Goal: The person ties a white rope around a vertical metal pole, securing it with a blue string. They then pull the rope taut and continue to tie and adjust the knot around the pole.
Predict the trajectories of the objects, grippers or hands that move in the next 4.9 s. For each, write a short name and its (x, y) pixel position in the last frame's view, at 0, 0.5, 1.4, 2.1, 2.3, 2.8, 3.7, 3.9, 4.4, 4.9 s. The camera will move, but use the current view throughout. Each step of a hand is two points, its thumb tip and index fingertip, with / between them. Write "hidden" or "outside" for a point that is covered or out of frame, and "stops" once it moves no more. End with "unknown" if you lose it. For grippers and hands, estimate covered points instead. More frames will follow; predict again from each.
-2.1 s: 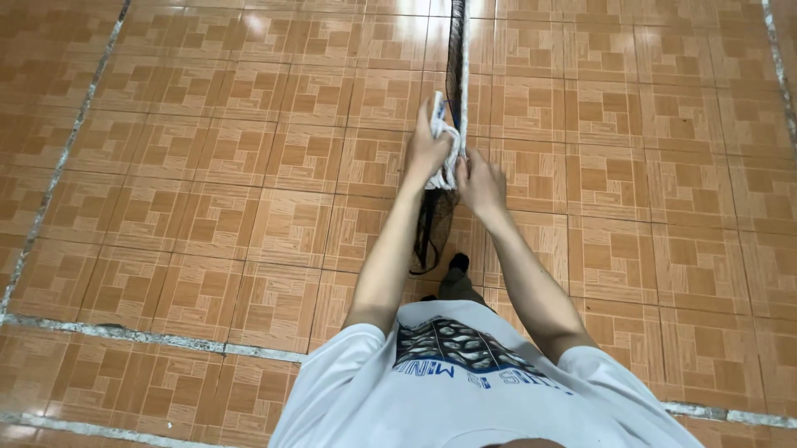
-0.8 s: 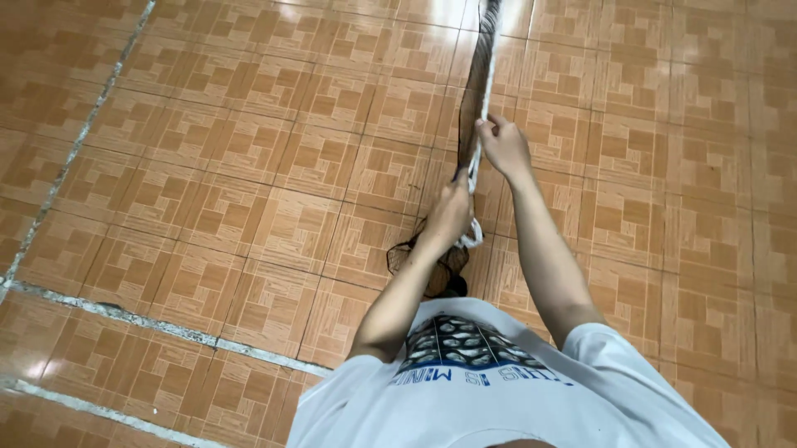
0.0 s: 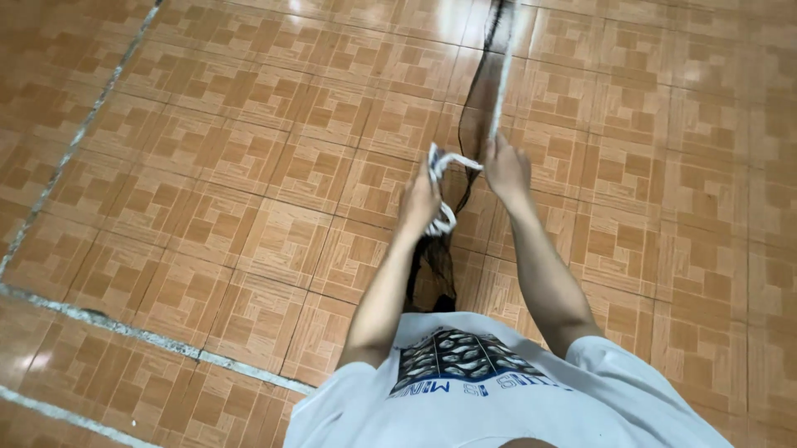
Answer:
black mesh net with white rope edge: (443, 209) (450, 137) (458, 184) (465, 197) (461, 206) (434, 187) (435, 180) (430, 187) (436, 205) (438, 221)
left hand: (439, 185)/(433, 156) (445, 107)/(437, 77) (459, 156)/(448, 141) (465, 180)/(460, 161) (458, 192)/(454, 173) (431, 158)/(422, 143) (476, 148)/(427, 101) (447, 170)/(436, 144) (435, 191)/(430, 154) (438, 212)/(436, 181)
right hand: (488, 139)/(490, 135) (469, 137)/(466, 124) (487, 148)/(479, 147) (469, 82)/(474, 77) (477, 98)/(479, 89) (485, 137)/(488, 128) (441, 192)/(439, 185) (432, 201)/(431, 186) (447, 123)/(449, 123) (448, 113)/(454, 105)

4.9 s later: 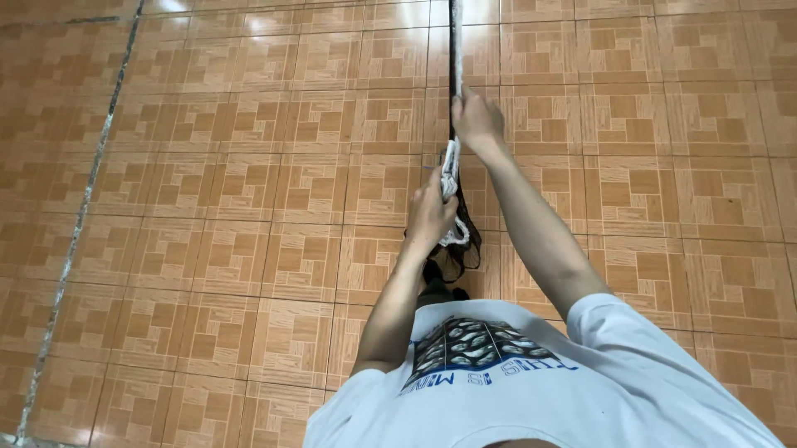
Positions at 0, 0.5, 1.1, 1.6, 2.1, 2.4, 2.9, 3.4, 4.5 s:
black mesh net with white rope edge: (455, 212) (420, 198) (415, 175) (416, 197) (443, 216) (457, 229) (432, 224) (422, 174) (407, 196)
left hand: (453, 202)/(447, 172) (415, 173)/(406, 153) (418, 148)/(399, 117) (427, 172)/(409, 141) (439, 191)/(425, 151) (454, 210)/(447, 170) (423, 194)/(408, 161) (411, 143)/(408, 129) (415, 173)/(406, 137)
right hand: (449, 104)/(454, 95) (456, 137)/(455, 133) (431, 180)/(430, 170) (423, 200)/(421, 191) (449, 130)/(450, 127) (453, 116)/(463, 108) (472, 148)/(471, 136) (457, 158)/(454, 143) (412, 196)/(409, 183)

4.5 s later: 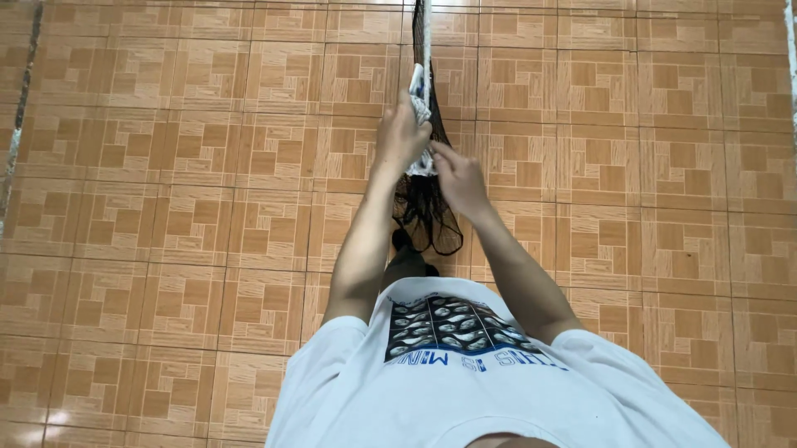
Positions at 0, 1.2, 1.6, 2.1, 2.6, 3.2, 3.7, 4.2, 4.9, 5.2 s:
black mesh net with white rope edge: (425, 157) (448, 211) (428, 170) (441, 128) (443, 146) (448, 165) (451, 176) (431, 163) (414, 145) (414, 145)
left hand: (429, 131)/(413, 93) (440, 186)/(440, 154) (413, 140)/(410, 123) (433, 98)/(405, 54) (478, 110)/(420, 71) (448, 137)/(435, 113) (451, 151)/(439, 124) (424, 129)/(412, 92) (407, 111)/(393, 86) (409, 112)/(399, 87)
right hand: (433, 156)/(426, 143) (485, 93)/(478, 88) (475, 111)/(474, 95) (466, 129)/(465, 114) (459, 142)/(450, 149) (467, 95)/(460, 91) (454, 46)/(451, 44) (463, 68)/(464, 57) (442, 132)/(437, 127) (432, 151)/(423, 130)

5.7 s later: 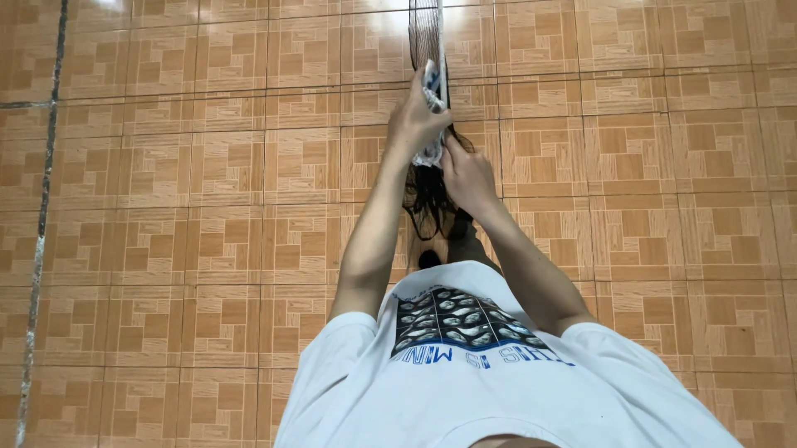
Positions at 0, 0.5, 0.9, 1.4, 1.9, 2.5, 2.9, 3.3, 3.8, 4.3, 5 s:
black mesh net with white rope edge: (432, 147) (448, 164) (465, 178) (458, 183) (438, 144) (392, 169) (348, 246) (353, 286) (432, 293) (437, 224) (409, 133)
left hand: (448, 116)/(422, 68) (451, 141)/(436, 86) (464, 157)/(451, 104) (454, 155)/(446, 101) (426, 112)/(407, 58) (394, 136)/(395, 95) (358, 217)/(344, 159) (351, 259)/(326, 204) (438, 278)/(431, 234) (432, 189)/(420, 156) (404, 100)/(377, 40)
right hand: (446, 150)/(439, 144) (464, 115)/(457, 106) (463, 56)/(467, 60) (494, 74)/(495, 54) (469, 126)/(470, 108) (406, 177)/(409, 158) (354, 252)/(352, 233) (377, 223)/(376, 211) (485, 164)/(481, 156) (511, 148)/(511, 130) (432, 147)/(426, 135)

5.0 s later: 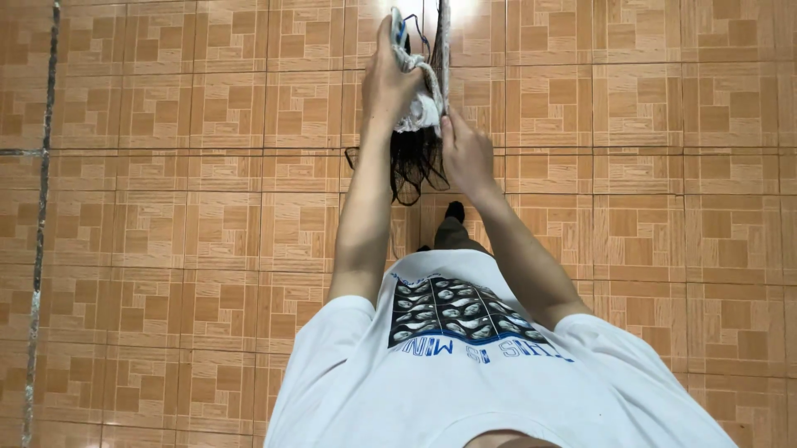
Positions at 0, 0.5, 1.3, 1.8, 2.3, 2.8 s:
black mesh net with white rope edge: (421, 109) (391, 159) (419, 198) (406, 187) (385, 108) (375, 92)
left hand: (415, 76)/(386, 16) (422, 128)/(379, 72) (416, 173)/(414, 137) (400, 158)/(390, 110) (369, 73)/(327, 15) (373, 51)/outside
right hand: (444, 122)/(438, 110) (404, 164)/(403, 149) (418, 57)/(422, 63) (440, 48)/(443, 28) (413, 64)/(418, 44) (392, 94)/(394, 75)

